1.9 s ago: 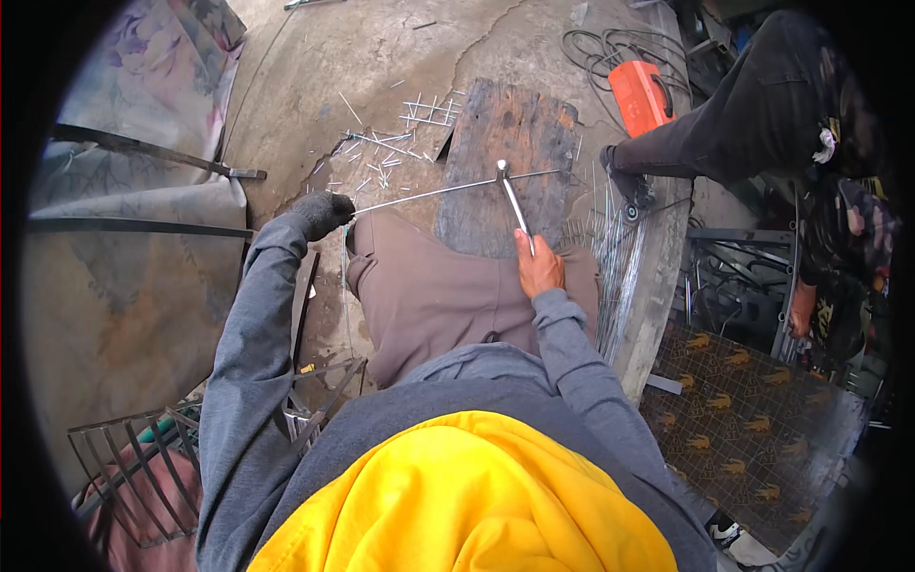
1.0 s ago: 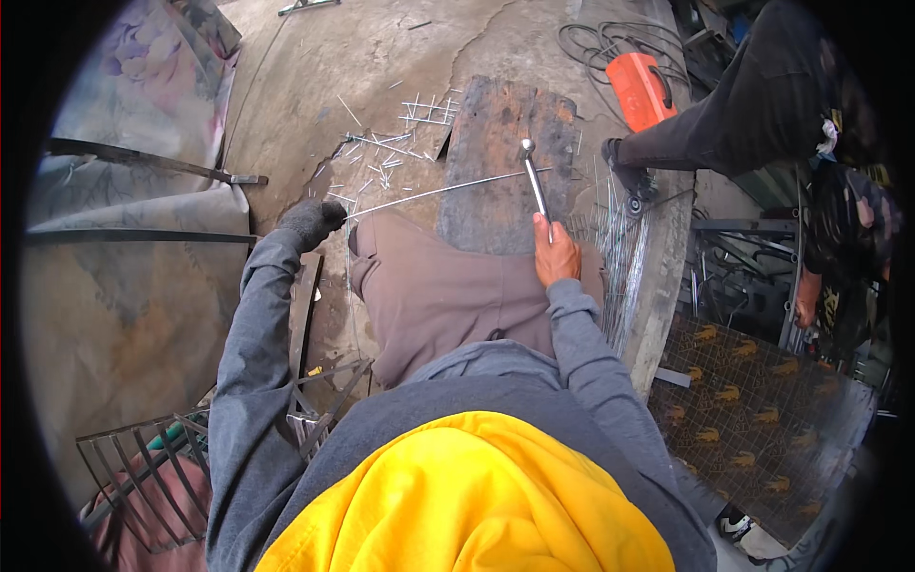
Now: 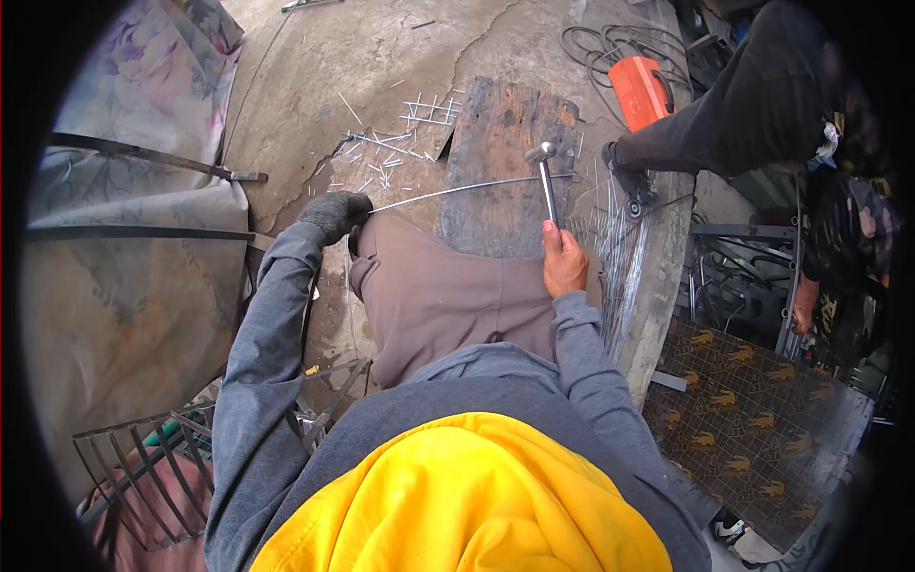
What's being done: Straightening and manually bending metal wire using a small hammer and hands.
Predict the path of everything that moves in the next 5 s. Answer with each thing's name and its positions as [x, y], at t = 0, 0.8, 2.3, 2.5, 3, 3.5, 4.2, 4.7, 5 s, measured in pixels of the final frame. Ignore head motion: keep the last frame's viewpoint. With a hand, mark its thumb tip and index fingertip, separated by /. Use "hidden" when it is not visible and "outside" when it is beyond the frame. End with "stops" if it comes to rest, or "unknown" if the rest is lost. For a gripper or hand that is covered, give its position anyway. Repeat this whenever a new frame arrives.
small metal hammer: [548, 187] [546, 198] [521, 201] [480, 203] [520, 236] [509, 233] [519, 230] [526, 228] [525, 225]
long thin metal wire: [466, 187] [480, 187] [545, 179] [507, 175] [568, 124] [617, 235] [723, 175] [579, 195] [585, 194]
left hand: [362, 220]/[364, 214] [377, 211]/[380, 205] [435, 200]/[433, 199] [408, 208]/[406, 204] [503, 268]/[501, 264] [589, 298]/[596, 298] [673, 236]/[707, 252] [560, 263]/[585, 256] [562, 254]/[590, 249]
right hand: [549, 225]/[553, 249] [543, 230]/[550, 251] [519, 234]/[530, 252] [497, 237]/[506, 249] [525, 266]/[533, 276] [527, 286]/[533, 283] [539, 280]/[546, 284] stops

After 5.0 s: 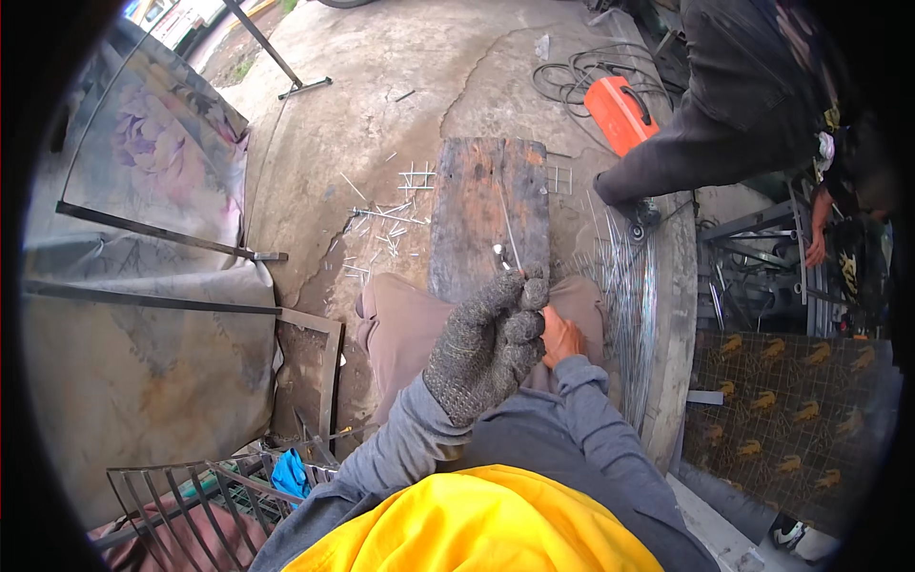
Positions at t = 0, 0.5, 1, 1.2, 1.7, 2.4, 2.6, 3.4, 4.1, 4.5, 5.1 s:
small metal hammer: [509, 269] [505, 265] [515, 282] [514, 281] [516, 282] [529, 282] [525, 279] [505, 239] [526, 229] [513, 244] [537, 275]
long thin metal wire: [509, 225] [496, 222] [517, 225] [529, 224] [479, 184] [437, 253] [432, 252] [433, 252] [435, 253] [437, 253] [479, 272]
left hand: [501, 284]/[526, 274] [490, 280]/[520, 275] [491, 290]/[515, 279] [499, 289]/[527, 277] [453, 319]/[457, 321] [337, 305]/[341, 307] [336, 298]/[340, 297] [334, 292]/[336, 288] [334, 293]/[336, 291] [335, 292]/[336, 290] [456, 349]/[467, 361]
right hand: [530, 313]/[544, 324] [529, 311]/[544, 323] [527, 310]/[540, 325] [528, 308]/[540, 325] [529, 310]/[541, 325] [535, 309]/[549, 324] [535, 305]/[548, 323] [515, 269]/[532, 287] [530, 263]/[541, 281] [520, 270]/[535, 289] [544, 303]/[556, 321]

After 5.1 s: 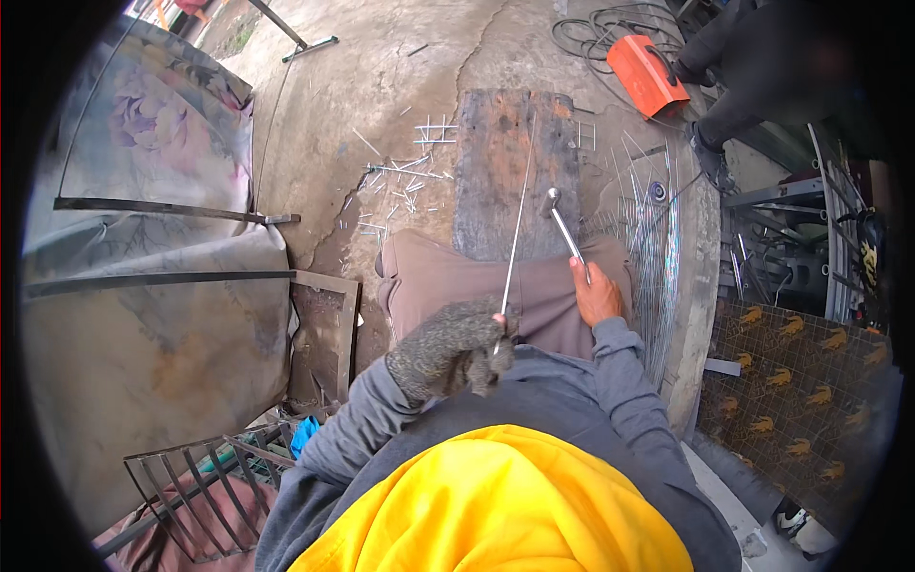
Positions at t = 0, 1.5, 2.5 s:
long thin metal wire: [518, 229] [507, 237] [525, 255]
left hand: [493, 313]/[502, 324] [474, 339]/[491, 324] [518, 294]/[508, 253]
right hand: [574, 263]/[585, 281] [574, 263]/[583, 282] [524, 254]/[524, 233]

